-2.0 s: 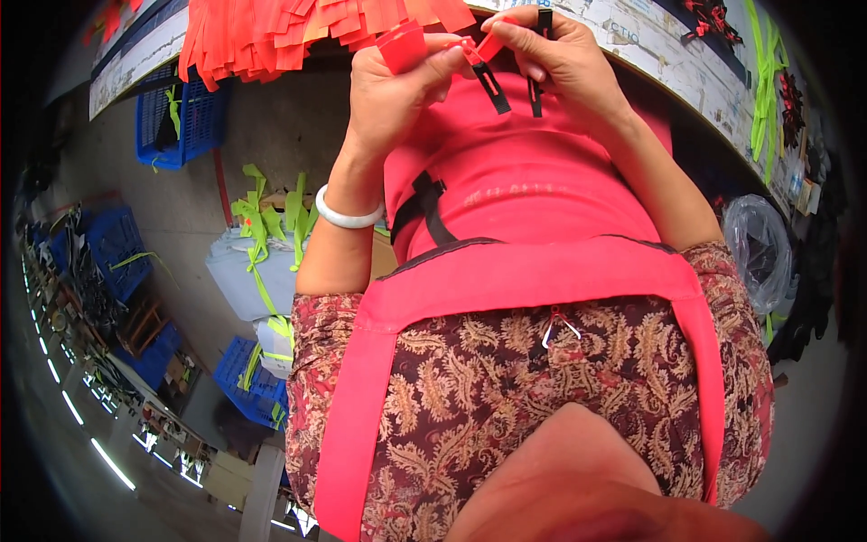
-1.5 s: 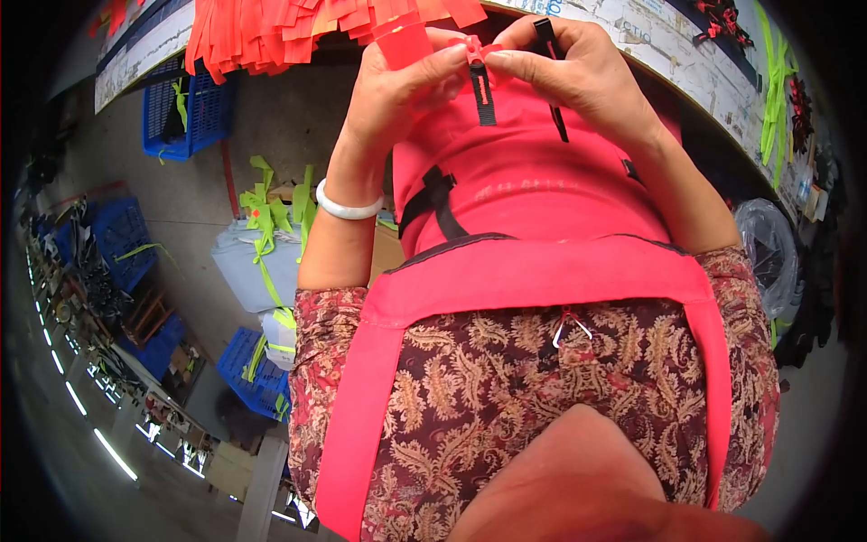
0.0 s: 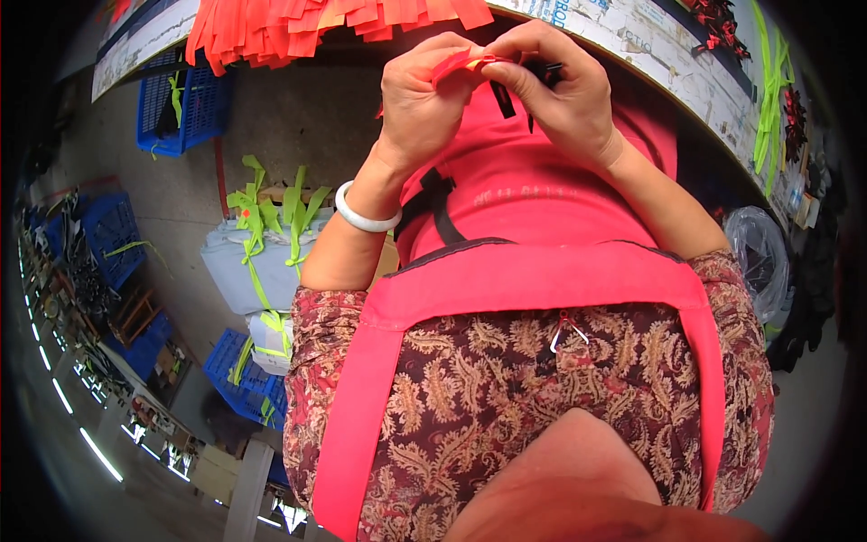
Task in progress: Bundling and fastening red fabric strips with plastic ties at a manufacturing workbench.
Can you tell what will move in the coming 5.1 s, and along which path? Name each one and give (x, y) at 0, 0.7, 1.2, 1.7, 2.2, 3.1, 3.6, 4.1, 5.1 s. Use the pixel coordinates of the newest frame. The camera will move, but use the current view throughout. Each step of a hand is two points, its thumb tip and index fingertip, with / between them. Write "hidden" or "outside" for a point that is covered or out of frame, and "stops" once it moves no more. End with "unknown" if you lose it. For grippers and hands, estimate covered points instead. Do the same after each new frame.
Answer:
red zipper strip: (455, 64) (456, 59) (463, 56) (441, 49) (415, 47) (436, 35) (471, 43) (469, 34) (488, 52)
zipper slider with black pull: (501, 95) (482, 88) (487, 87) (486, 100) (449, 47) hidden hidden hidden hidden
zipper slider with black pull: (531, 117) (522, 116) (523, 114) (534, 124) (514, 74) hidden hidden hidden (557, 124)
left hand: (488, 69)/(493, 58) (485, 60)/(485, 54) (484, 55)/(491, 49) (484, 59)/(484, 55) (389, 20)/(391, 14) (484, 56)/(473, 48) (512, 66)/(499, 70) (502, 45)/(499, 43) (510, 61)/(500, 58)
right hand: (492, 68)/(489, 53) (487, 62)/(483, 50) (486, 61)/(484, 50) (485, 74)/(486, 59) (441, 8)/(438, 6) (455, 24)/(444, 11) (490, 42)/(489, 44) (515, 35)/(517, 39) (520, 60)/(523, 73)

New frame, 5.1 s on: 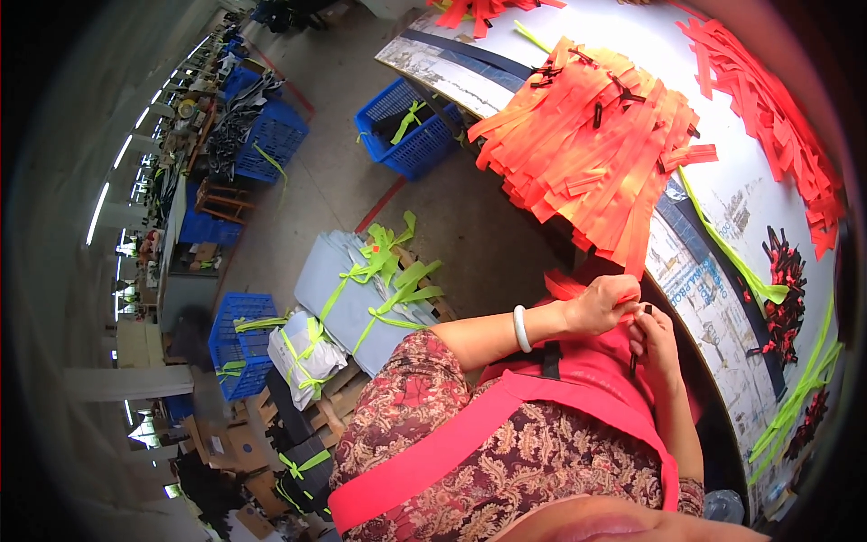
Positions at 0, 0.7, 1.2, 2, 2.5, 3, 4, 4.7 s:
red zipper strip: (627, 295) (611, 281) (609, 294) (614, 289) (611, 286) (604, 275) (606, 291) (612, 300)
zipper slider with black pull: hidden (631, 308) (644, 309) (638, 328) (634, 327) (621, 322) (627, 327) (624, 331)
zipper slider with black pull: (633, 360) (635, 360) (645, 346) (638, 353) (636, 356) (637, 360) (631, 357) (628, 355)
right hand: (639, 311)/(636, 319) (626, 313)/(623, 326) (664, 297)/(653, 287) (649, 305)/(641, 299) (643, 306)/(641, 307) (644, 311)/(640, 306) (641, 311)/(637, 305) (627, 320)/(633, 312)

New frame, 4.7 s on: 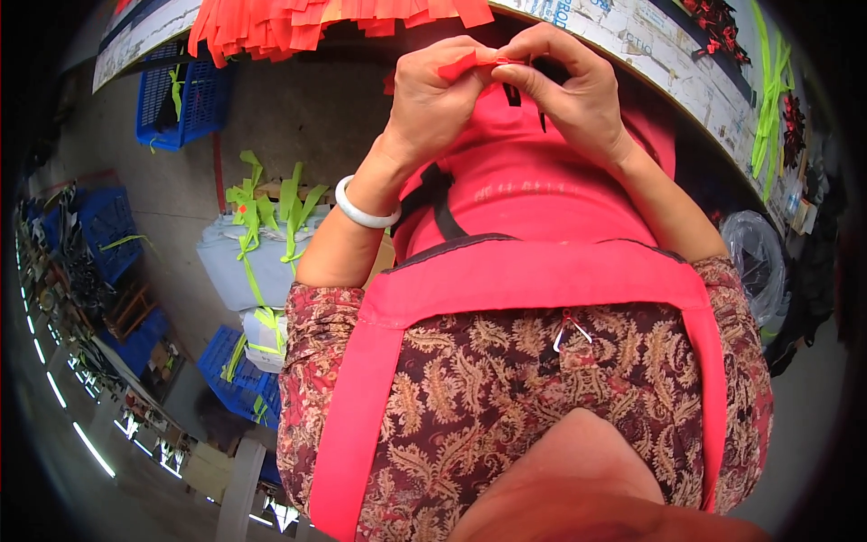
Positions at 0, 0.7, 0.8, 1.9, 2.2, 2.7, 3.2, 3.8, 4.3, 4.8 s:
red zipper strip: (463, 64) (468, 70) (467, 58) (479, 72) (495, 73) (507, 120) (498, 112) (489, 87) stops
zipper slider with black pull: (512, 91) (462, 103) (460, 103) hidden hidden (534, 78) (525, 84) (524, 93) (520, 94) (519, 101)
zipper slider with black pull: (542, 119) hidden hidden hidden (553, 117) (560, 112) (567, 107) (560, 114) (553, 117) (554, 124)
left hand: (498, 69)/(505, 61) (493, 61)/(495, 52) (480, 50)/(481, 40) (483, 49)/(486, 44) (505, 56)/(504, 59) (532, 92)/(533, 97) (520, 93)/(523, 91) (493, 89)/(501, 83) (491, 75)/(499, 67) (489, 75)/(495, 67)
right hand: (506, 74)/(507, 60) (460, 78)/(456, 65) (456, 72)/(450, 59) (504, 46)/(505, 43) (506, 65)/(504, 73) (514, 16)/(507, 30) (523, 50)/(513, 60) (517, 63)/(505, 67) (512, 65)/(499, 67) (510, 70)/(505, 74)

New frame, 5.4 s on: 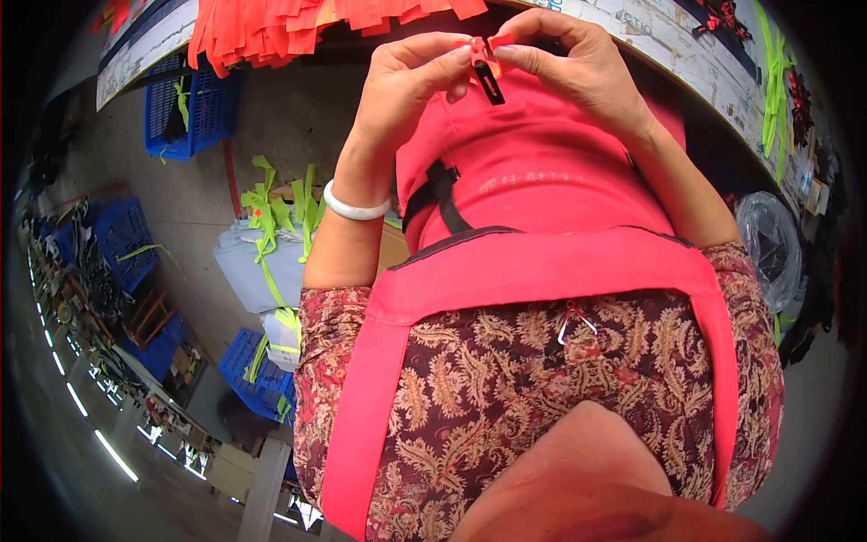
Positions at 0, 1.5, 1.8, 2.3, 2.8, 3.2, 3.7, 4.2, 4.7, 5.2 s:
red zipper strip: (471, 49) (476, 78) (477, 78) (468, 85) (463, 90) (481, 76) (446, 73) (439, 79) (549, 94) outside
zipper slider with black pull: (486, 79) (492, 98) (497, 104) (491, 109) (488, 115) (496, 107) (570, 61) (560, 81) (536, 121) outside
left hand: (461, 52)/(478, 45) (486, 85)/(495, 67) (487, 88)/(499, 73) (480, 89)/(492, 79) (479, 91)/(493, 81) (482, 80)/(493, 68) (550, 42)/(566, 42) (549, 45)/(553, 39) (543, 66)/(549, 58) (274, 12)/outside
right hand: (512, 39)/(503, 42) (496, 91)/(493, 68) (497, 89)/(493, 69) (489, 94)/(484, 74) (493, 94)/(484, 79) (502, 80)/(499, 69) (568, 30)/(569, 36) (562, 43)/(563, 51) (498, 113)/(492, 101) outside

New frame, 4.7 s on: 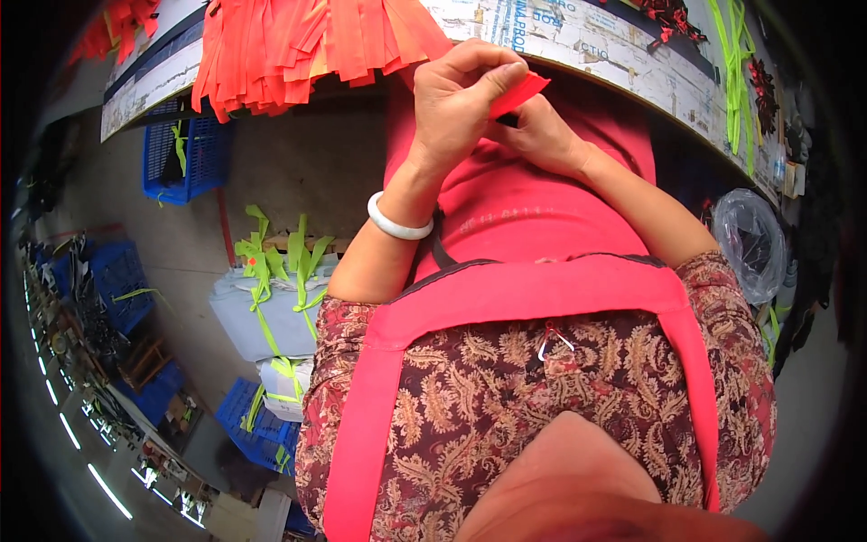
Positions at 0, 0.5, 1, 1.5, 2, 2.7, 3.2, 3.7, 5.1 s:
red zipper strip: (515, 93) outside outside stops
zipper slider with black pull: (507, 119) outside outside stops
bunch of red zipper strips: hidden hidden hidden hidden hidden hidden hidden outside (464, 29)
left hand: (506, 68)/(510, 62) (288, 34)/(264, 17) (457, 22)/(464, 6) (529, 49)/(538, 35) (537, 68)/(549, 46) (523, 57)/(533, 43) unknown
right hand: (475, 121)/(469, 111) outside outside unknown

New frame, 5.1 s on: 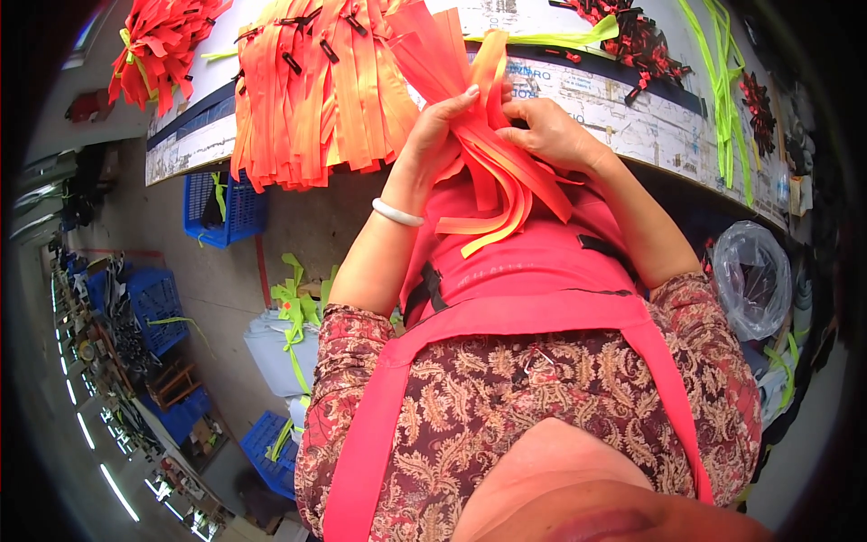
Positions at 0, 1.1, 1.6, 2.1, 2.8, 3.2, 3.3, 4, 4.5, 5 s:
zipper slider with black pull: hidden hidden (547, 129) hidden hidden hidden hidden (440, 6) hidden hidden
bunch of red zipper strips: (471, 129) (499, 157) (502, 196) (492, 178) (460, 133) (438, 144) (451, 145) (472, 143) (458, 160) (453, 159)
left hand: (473, 87)/(492, 94) (516, 144)/(517, 120) (506, 183)/(508, 163) (518, 176)/(514, 161) (476, 103)/(465, 76) (457, 113)/(456, 94) (471, 114)/(466, 92) (495, 100)/(488, 81) (472, 112)/(467, 87) (427, 80)/(446, 80)
right hand: (496, 132)/(499, 126) (512, 136)/(501, 103) (509, 163)/(487, 131) (502, 127)/(506, 120) (480, 185)/(472, 171) (498, 106)/(485, 82) (487, 53)/(472, 31) (392, 39)/(404, 26) outside (494, 84)/(502, 82)

